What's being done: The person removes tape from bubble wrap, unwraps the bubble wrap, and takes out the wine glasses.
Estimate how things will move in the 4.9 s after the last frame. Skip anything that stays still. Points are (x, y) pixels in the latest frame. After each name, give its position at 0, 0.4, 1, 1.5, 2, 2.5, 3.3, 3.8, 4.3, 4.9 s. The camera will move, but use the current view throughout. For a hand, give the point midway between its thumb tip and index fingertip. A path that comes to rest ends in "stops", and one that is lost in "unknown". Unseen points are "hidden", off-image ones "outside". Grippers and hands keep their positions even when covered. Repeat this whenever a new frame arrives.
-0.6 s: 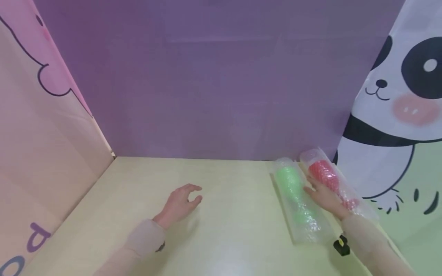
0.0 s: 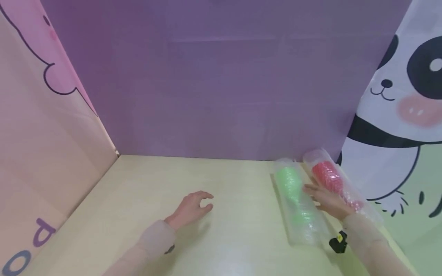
green plastic wine glass: (295, 195) (286, 194) (279, 192) (274, 192) (263, 194) (248, 195) (237, 197) stops
clear bubble wrap sheet: (298, 202) (288, 202) (281, 202) (275, 202) (263, 204) (248, 205) (238, 209) stops
left hand: (214, 201) (234, 201) (271, 185) (269, 187) (257, 189) (242, 191) unknown
right hand: (306, 184) (299, 186) (290, 185) (284, 187) (274, 190) (258, 191) (249, 195) (249, 195) (250, 193) (237, 191)

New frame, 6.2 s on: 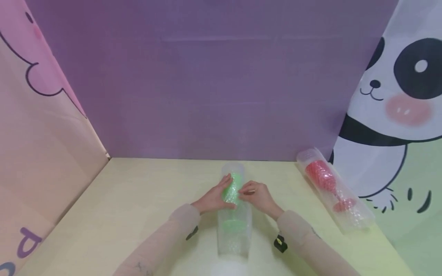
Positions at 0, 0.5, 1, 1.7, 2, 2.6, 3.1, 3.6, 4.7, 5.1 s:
clear bubble wrap sheet: (234, 209) (235, 210) (234, 211) (234, 211) (234, 210) (234, 211) (232, 210) (233, 211) (242, 210) (244, 209)
right hand: (239, 195) (240, 195) (240, 194) (241, 193) (241, 192) (241, 192) (239, 190) (241, 191) (265, 196) (270, 193)

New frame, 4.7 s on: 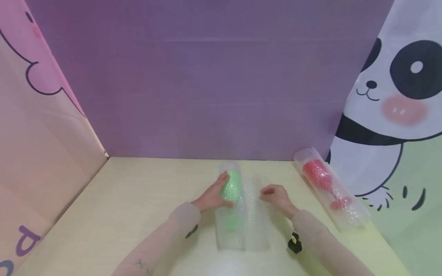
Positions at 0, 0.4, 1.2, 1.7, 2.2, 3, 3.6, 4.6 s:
clear bubble wrap sheet: (239, 208) (241, 207) (241, 207) (237, 206) (239, 206) (234, 206) (228, 205) (213, 204)
left hand: (233, 189) (234, 189) (231, 186) (219, 187) (226, 211) (209, 209) (193, 207) (156, 198)
right hand: (262, 194) (268, 191) (253, 208) stops

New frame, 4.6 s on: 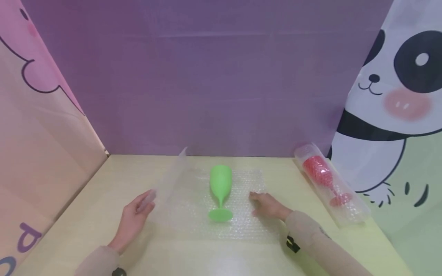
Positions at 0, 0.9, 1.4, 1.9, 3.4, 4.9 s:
green plastic wine glass: (221, 190) (221, 190) (221, 190) (221, 190) (230, 190) (231, 189)
left hand: (154, 195) (145, 209) (168, 206) (171, 204) (217, 177) (233, 174)

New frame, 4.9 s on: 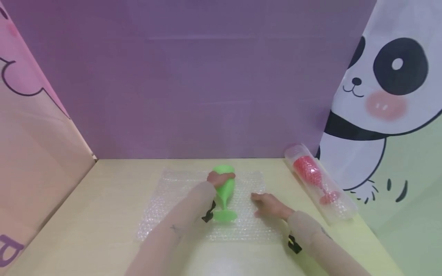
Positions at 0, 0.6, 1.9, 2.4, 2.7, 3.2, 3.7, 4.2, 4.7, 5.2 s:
green plastic wine glass: (224, 191) (217, 182) (162, 164) (130, 165) (114, 167) (92, 169) (85, 174) stops
left hand: (226, 176) (219, 164) (161, 153) (125, 153) (110, 155) (88, 158) (83, 161) (83, 163) stops

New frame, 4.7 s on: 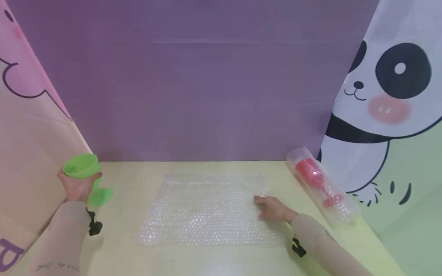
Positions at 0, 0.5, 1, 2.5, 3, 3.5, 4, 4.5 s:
clear bubble wrap sheet: (215, 206) (215, 206) (215, 206) (216, 207) (216, 206) (216, 198) (217, 189) (218, 186)
left hand: (86, 168) (86, 168) (86, 171) (170, 221) (171, 224) (177, 214) (180, 205) (180, 201)
right hand: (256, 208) (257, 207) (257, 207) (258, 212) (261, 214) (260, 204) (261, 197) (259, 193)

